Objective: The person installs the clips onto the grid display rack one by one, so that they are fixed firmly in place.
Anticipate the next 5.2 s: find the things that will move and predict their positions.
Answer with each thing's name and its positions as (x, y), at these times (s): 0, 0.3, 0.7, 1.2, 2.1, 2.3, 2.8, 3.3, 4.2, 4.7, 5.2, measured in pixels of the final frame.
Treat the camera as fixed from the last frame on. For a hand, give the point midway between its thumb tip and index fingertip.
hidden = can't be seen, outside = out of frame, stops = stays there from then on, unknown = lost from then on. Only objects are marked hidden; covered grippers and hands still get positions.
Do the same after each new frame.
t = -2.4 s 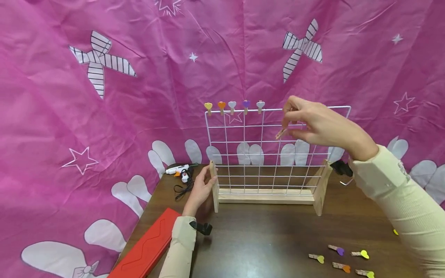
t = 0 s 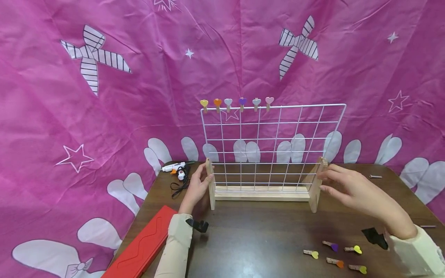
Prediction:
purple heart wooden clip: (331, 246) (331, 246) (331, 246) (330, 245) (316, 216) (311, 203) (304, 147) (294, 105) (283, 103) stops
right hand: (318, 185) (318, 210) (328, 241) (333, 248) (316, 217) (312, 202) (306, 145) (297, 99) (285, 98) (307, 111) (340, 153)

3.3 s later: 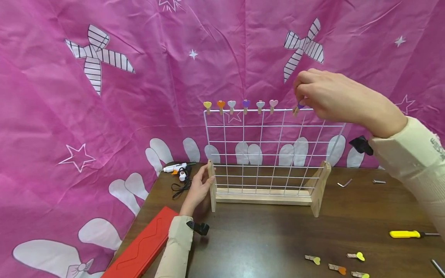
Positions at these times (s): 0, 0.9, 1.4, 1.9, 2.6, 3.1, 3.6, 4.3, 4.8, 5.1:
purple heart wooden clip: (298, 108) (287, 106) stops
right hand: (302, 102) (289, 101) (312, 115) (344, 158) (351, 231) (353, 259) (358, 262) (361, 260) (360, 260) (362, 256)

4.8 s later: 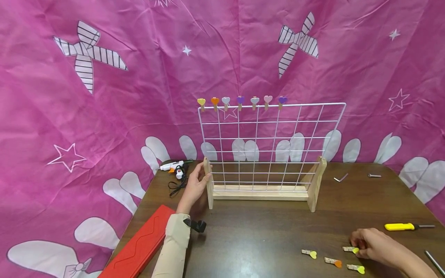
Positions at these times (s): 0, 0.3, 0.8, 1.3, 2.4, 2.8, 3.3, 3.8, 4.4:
yellow heart wooden clip: (352, 249) (352, 246) (345, 222) (337, 194) (300, 99) (294, 100) stops
right hand: (354, 252) (356, 248) (348, 224) (341, 192) (303, 98) (296, 98) (296, 99) (293, 98) (322, 127)

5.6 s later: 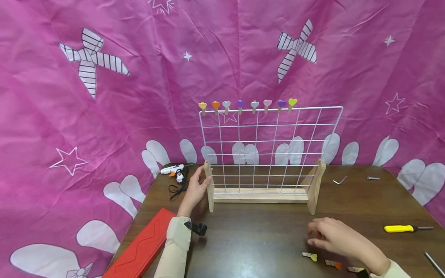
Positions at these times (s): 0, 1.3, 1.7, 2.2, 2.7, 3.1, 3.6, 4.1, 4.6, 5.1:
yellow heart wooden clip: (310, 256) (309, 254) (307, 248) (312, 225) (315, 186) (319, 134) (309, 102) (305, 103) stops
right hand: (307, 241) (309, 256) (311, 253) (316, 227) (317, 187) (321, 134) (313, 101) (304, 103) (331, 114) (337, 153)

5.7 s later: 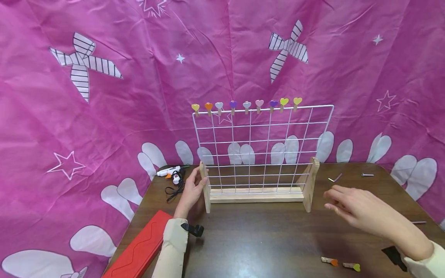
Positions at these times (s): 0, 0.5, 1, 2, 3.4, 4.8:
orange heart wooden clip: (330, 261) (330, 261) (330, 261) (328, 250) (317, 106) (308, 102)
right hand: (325, 206) (324, 252) (331, 267) (330, 254) (318, 105) (330, 110)

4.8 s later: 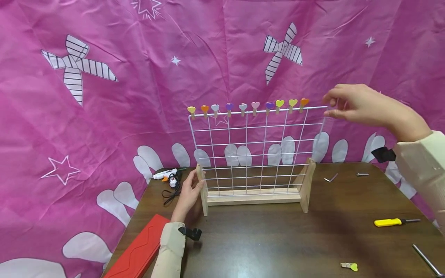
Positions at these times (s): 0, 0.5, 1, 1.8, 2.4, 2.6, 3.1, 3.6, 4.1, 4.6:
yellow heart wooden clip: (350, 266) (350, 266) (350, 266) (348, 264) (350, 265) (348, 257) (342, 213) (335, 137) (321, 104) (315, 103)
right hand: (324, 111) (338, 159) (337, 211) (349, 266) (355, 269) (356, 263) (344, 214) (341, 135) (326, 98) (318, 100)

